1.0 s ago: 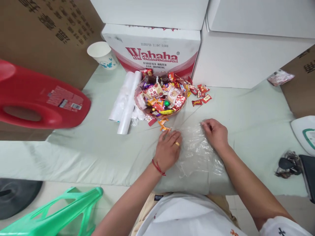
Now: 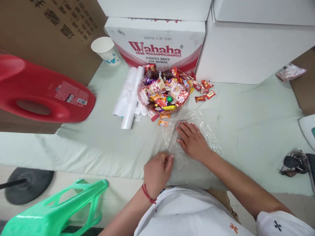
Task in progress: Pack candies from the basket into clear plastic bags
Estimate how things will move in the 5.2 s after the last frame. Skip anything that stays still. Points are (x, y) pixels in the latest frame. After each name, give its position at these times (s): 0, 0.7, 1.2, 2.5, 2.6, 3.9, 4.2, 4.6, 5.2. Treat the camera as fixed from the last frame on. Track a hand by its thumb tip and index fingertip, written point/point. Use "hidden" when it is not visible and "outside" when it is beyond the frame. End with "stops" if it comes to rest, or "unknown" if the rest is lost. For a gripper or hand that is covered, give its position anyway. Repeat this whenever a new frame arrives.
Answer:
clear plastic bag: (192, 139) (191, 140) (194, 138) (198, 135) (199, 135) (198, 135) (198, 135) (198, 133) (197, 132)
left hand: (171, 154)/(169, 160) (168, 157)/(169, 163) (184, 137)/(178, 124) (188, 140)/(181, 124) (188, 140)/(179, 124) (188, 139)/(179, 124) (187, 139)/(179, 124) (187, 139)/(176, 123) unknown
right hand: (179, 140)/(175, 128) (179, 140)/(175, 128) (189, 133)/(186, 121) (206, 105)/(210, 105) (206, 103)/(211, 104) (197, 107)/(202, 106) (198, 108)/(200, 105) (199, 104)/(204, 103) (198, 103)/(203, 105)

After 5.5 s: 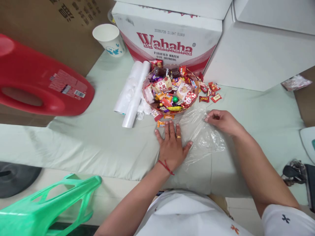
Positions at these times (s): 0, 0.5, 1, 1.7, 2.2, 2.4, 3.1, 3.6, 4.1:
left hand: (191, 142)/(178, 125) (195, 147)/(182, 125) (195, 147)/(184, 125) unknown
right hand: (203, 121)/(208, 121) (217, 140)/(221, 140) (209, 114)/(212, 114) (203, 109)/(207, 112) (206, 104)/(211, 108) (206, 109)/(207, 112) (205, 113)/(210, 110) (210, 107)/(213, 106) (205, 115)/(212, 115)

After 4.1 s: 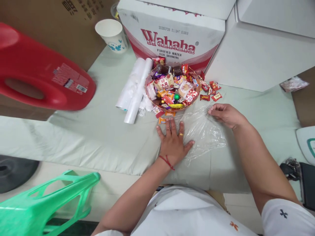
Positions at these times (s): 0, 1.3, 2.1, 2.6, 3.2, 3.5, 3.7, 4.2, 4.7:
clear plastic bag: (202, 134) (201, 134) (201, 136) (201, 142) stops
white and pink snack packet: (185, 88) (185, 88) (185, 88) (185, 88) (185, 88) (185, 88) (183, 91) (190, 67) (195, 135)
right hand: (205, 113)/(211, 113) (215, 113)/(217, 115) (216, 116)/(216, 116) (221, 146)/(224, 145) (192, 94)/(194, 93) (179, 88)/(188, 86) (181, 89)/(185, 84) (191, 74)/(193, 71) (197, 136)/(194, 134)

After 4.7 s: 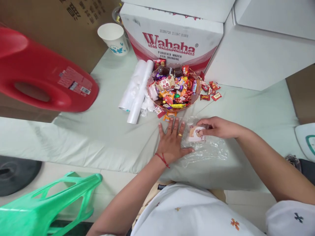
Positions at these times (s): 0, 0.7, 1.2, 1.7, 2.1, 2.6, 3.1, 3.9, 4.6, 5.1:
clear plastic bag: (202, 142) (202, 141) (200, 140) (195, 143) (195, 143) (194, 144) (192, 146) (194, 143) (193, 146) (194, 143)
white and pink snack packet: (196, 134) (196, 135) (197, 135) (196, 140) stops
right hand: (198, 135)/(195, 132) (197, 121)/(192, 118) (207, 128)/(199, 129) (212, 142)/(199, 140) (211, 142)/(197, 140) (208, 153)/(202, 140) (204, 158)/(199, 141) (202, 163)/(198, 141) (203, 160)/(198, 141) (207, 154)/(200, 148)

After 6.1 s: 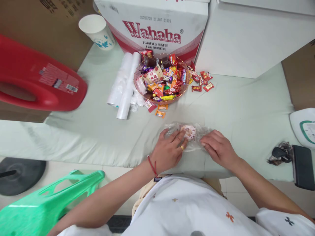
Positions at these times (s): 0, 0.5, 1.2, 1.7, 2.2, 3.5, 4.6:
clear plastic bag: (188, 134) (189, 134) (189, 132) (188, 131) (186, 131) (196, 131) (195, 128)
left hand: (182, 149)/(188, 141) (185, 148)/(188, 140) (184, 142)/(186, 142) (182, 132)/(184, 133) (177, 133)/(178, 134) (178, 135)/(191, 130) (191, 139)/(198, 134)
right hand: (205, 143)/(200, 143) (200, 145)/(195, 143) (199, 138)/(193, 136) (195, 129)/(198, 135) (195, 127)/(199, 134) (220, 126)/(221, 128) (198, 126)/(199, 128)

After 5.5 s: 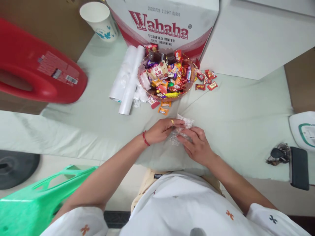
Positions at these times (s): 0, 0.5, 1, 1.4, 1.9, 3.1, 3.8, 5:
clear plastic bag: (182, 128) (181, 128) (184, 128) (184, 127) (187, 130) (282, 69) stops
white and pink snack packet: (185, 124) (183, 125) (184, 128) (184, 127) (187, 130) (282, 69) stops
small folded whitish plastic bag: (137, 104) (137, 104) (137, 104) (137, 104) (137, 104) (137, 104) (133, 103) (195, 126)
left hand: (173, 129)/(186, 123) (172, 130)/(186, 122) (183, 129)/(183, 123) (183, 120)/(179, 120) (190, 128)/(183, 127) (175, 151)/(180, 150) (137, 103)/(134, 96) (193, 124)/(188, 129)
right hand: (185, 142)/(175, 137) (183, 143)/(174, 142) (186, 124)/(186, 122) (188, 124)/(187, 116) (185, 131)/(186, 130) (296, 88)/(292, 98) (211, 137)/(208, 137) (197, 125)/(195, 126)

